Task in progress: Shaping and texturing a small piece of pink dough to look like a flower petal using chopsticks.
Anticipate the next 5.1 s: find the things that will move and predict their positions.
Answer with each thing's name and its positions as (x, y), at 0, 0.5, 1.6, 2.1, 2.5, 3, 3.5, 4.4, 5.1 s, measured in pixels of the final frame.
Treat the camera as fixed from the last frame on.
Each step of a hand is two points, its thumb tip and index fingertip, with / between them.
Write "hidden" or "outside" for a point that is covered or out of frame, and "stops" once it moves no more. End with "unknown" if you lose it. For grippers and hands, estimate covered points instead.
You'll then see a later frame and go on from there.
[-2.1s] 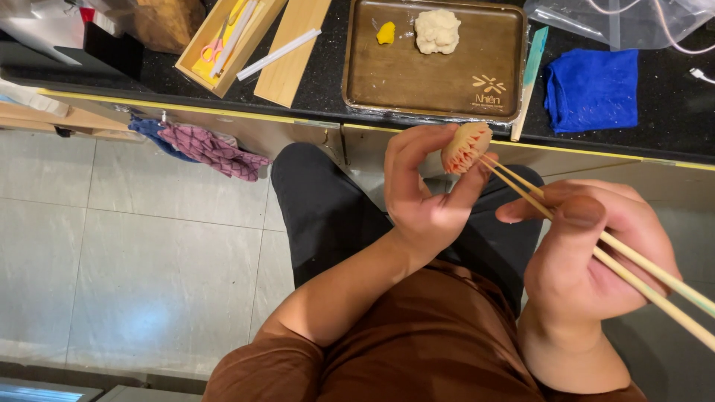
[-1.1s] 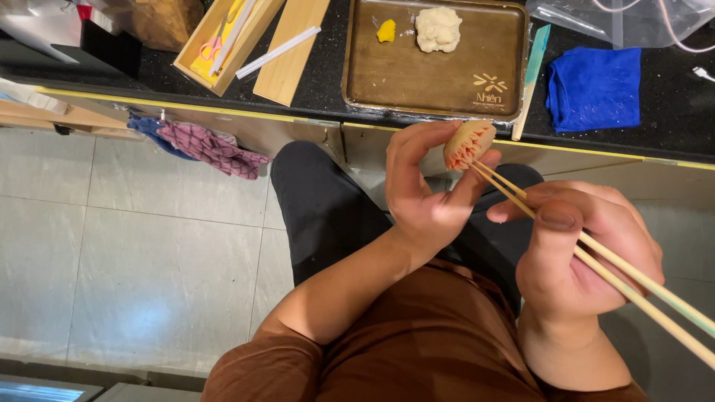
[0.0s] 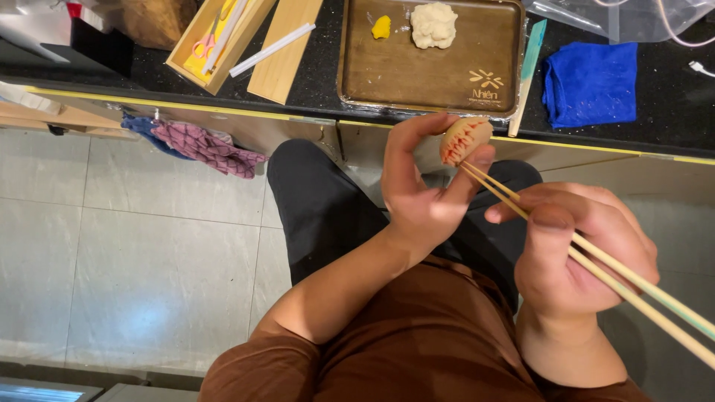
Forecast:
pink dough flower: (465, 141) (447, 147) (467, 166) (467, 165) (464, 158) (457, 156) (519, 163) (502, 141) (476, 128)
pair of wooden chopsticks: (583, 250) (684, 180) (669, 75) (681, 83) (675, 82) (678, 75) (589, 121) (701, 166) (658, 172)
left hand: (482, 150)/(443, 122) (442, 136)/(431, 158) (465, 158)/(461, 153) (465, 158)/(459, 151) (463, 152)/(457, 143) (462, 150)/(448, 138) (517, 165)/(511, 123) (519, 155)/(490, 119) (464, 127)/(466, 99)
right hand: (549, 199)/(526, 212) (645, 144)/(634, 150) (641, 61)/(638, 65) (656, 64)/(653, 75) (654, 63)/(648, 77) (651, 57)/(645, 70) (542, 108)/(541, 108) (668, 120)/(655, 129) (619, 153)/(593, 168)

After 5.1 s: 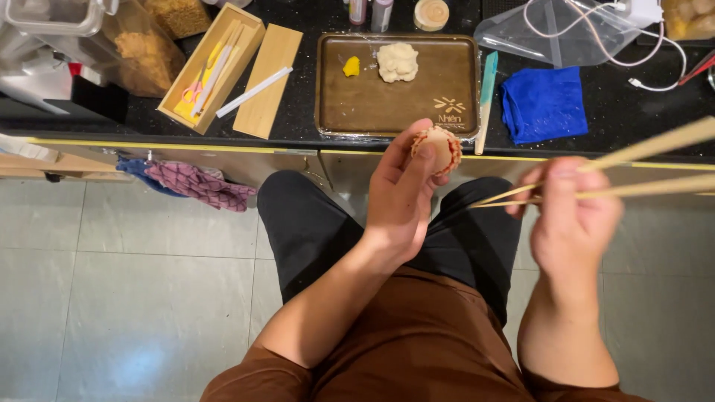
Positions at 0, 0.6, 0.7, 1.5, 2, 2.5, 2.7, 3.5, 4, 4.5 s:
pink dough flower: (437, 151) (450, 155) (452, 157) (430, 159) (516, 203) (447, 160) (458, 140) (458, 101) (393, 126) (418, 132)
pair of wooden chopsticks: (592, 179) (514, 177) (520, 175) (583, 165) (535, 178) (491, 130) (484, 124) (480, 126) (475, 89) (593, 122)
left hand: (424, 150)/(427, 126) (448, 159)/(436, 126) (454, 163)/(440, 130) (429, 165)/(412, 140) (523, 226)/(504, 158) (446, 175)/(426, 121) (454, 154)/(436, 103) (461, 113)/(438, 63) (394, 132)/(367, 99) (429, 148)/(390, 121)
right hand: (558, 164)/(541, 179) (449, 181)/(461, 156) (452, 180)/(463, 155) (582, 144)/(514, 138) (482, 175)/(478, 161) (453, 130)/(456, 135) (441, 138)/(445, 133) (433, 129)/(460, 136) (452, 99)/(456, 100) (549, 97)/(539, 97)

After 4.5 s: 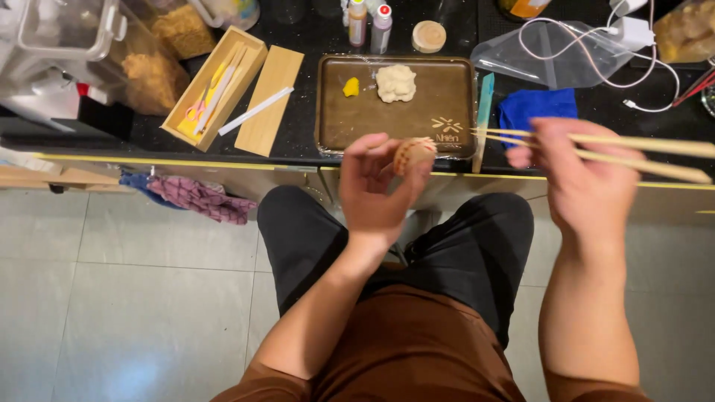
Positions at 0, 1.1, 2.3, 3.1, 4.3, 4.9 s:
pink dough flower: (414, 155) (466, 195) (466, 197) (469, 199) (478, 200) (440, 182)
pair of wooden chopsticks: (587, 147) (587, 289) (571, 281) (579, 283) (600, 286) (605, 225)
left hand: (425, 171)/(387, 144) (480, 208)/(448, 167) (482, 212)/(440, 167) (486, 210)/(441, 170) (488, 208)/(449, 174) (455, 190)/(412, 157)
right hand: (544, 122)/(534, 122) (581, 273)/(571, 249) (580, 274)/(575, 250) (584, 269)/(578, 248) (594, 264)/(582, 251) (575, 189)/(557, 197)

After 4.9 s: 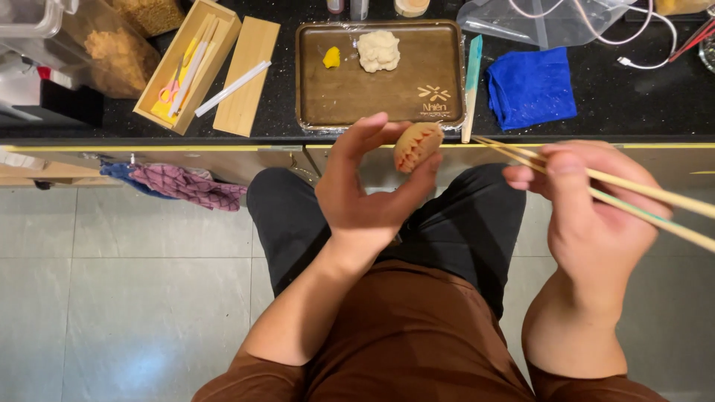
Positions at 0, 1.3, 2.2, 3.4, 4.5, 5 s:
pair of wooden chopsticks: (592, 184) (548, 203) (549, 203) (555, 222) (562, 219) (567, 225)
left hand: (435, 156)/(385, 121) (436, 160)/(388, 141) (435, 160)/(394, 143) (433, 165)/(391, 163) (436, 163)/(389, 154) (434, 159)/(387, 152)
right hand: (561, 148)/(543, 158) (554, 183)/(535, 174) (542, 176)/(523, 171) (536, 184)/(509, 185) (543, 175)/(517, 182) (547, 180)/(518, 189)

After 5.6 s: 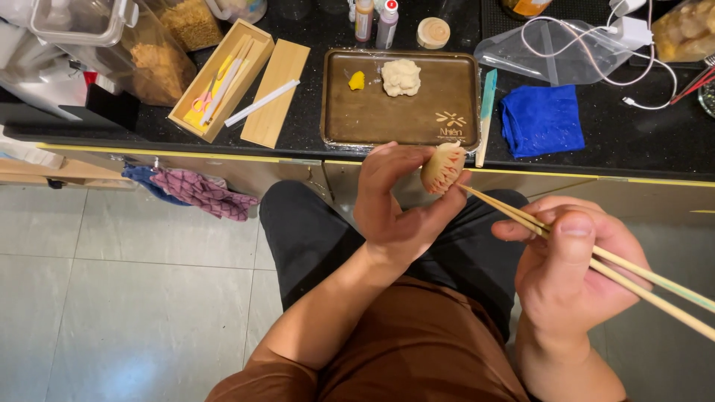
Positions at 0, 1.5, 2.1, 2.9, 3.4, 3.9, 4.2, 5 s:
pink dough flower: (442, 168) (437, 181) (436, 182) (422, 174) (442, 188) (423, 181) (421, 178) (390, 144)
pair of wooden chopsticks: (589, 255) (599, 112) (593, 104) (636, 104) (475, 163) (461, 163) (459, 162) (442, 153)
left hand: (462, 176)/(422, 163) (439, 173)/(427, 168) (435, 176)/(424, 168) (419, 170)/(412, 161) (443, 204)/(421, 144) (433, 197)/(406, 140) (433, 195)/(404, 136) (384, 140)/(379, 127)
right hand: (576, 213)/(548, 222) (582, 94)/(584, 110) (577, 90)/(575, 103) (614, 89)/(607, 98) (420, 166)/(421, 158) (398, 175)/(398, 165) (395, 174)/(397, 163) (413, 162)/(399, 157)

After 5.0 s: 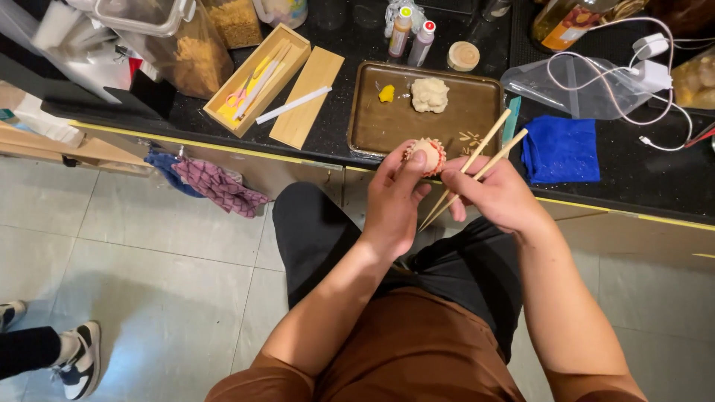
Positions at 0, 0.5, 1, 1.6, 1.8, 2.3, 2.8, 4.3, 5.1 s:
pink dough flower: (425, 156) (429, 162) (409, 154) (452, 174) (456, 175) (457, 175) (456, 176) (455, 179) (419, 169)
pair of wooden chopsticks: (474, 170) (472, 178) (520, 166) (586, 264) (585, 274) (582, 270) (577, 263) (575, 268) (523, 137)
left hand: (422, 151)/(414, 139) (428, 161)/(414, 147) (412, 155)/(391, 147) (467, 178)/(427, 161) (471, 180)/(427, 160) (470, 183)/(432, 161) (468, 182)/(433, 162) (468, 187)/(430, 165) (432, 181)/(385, 154)
right hand: (445, 175)/(430, 169) (454, 174)/(442, 168) (489, 158)/(478, 160) (585, 244)/(572, 220) (585, 251)/(575, 230) (580, 248)/(574, 230) (575, 245)/(565, 224) (573, 248)/(563, 231) (493, 130)/(485, 137)

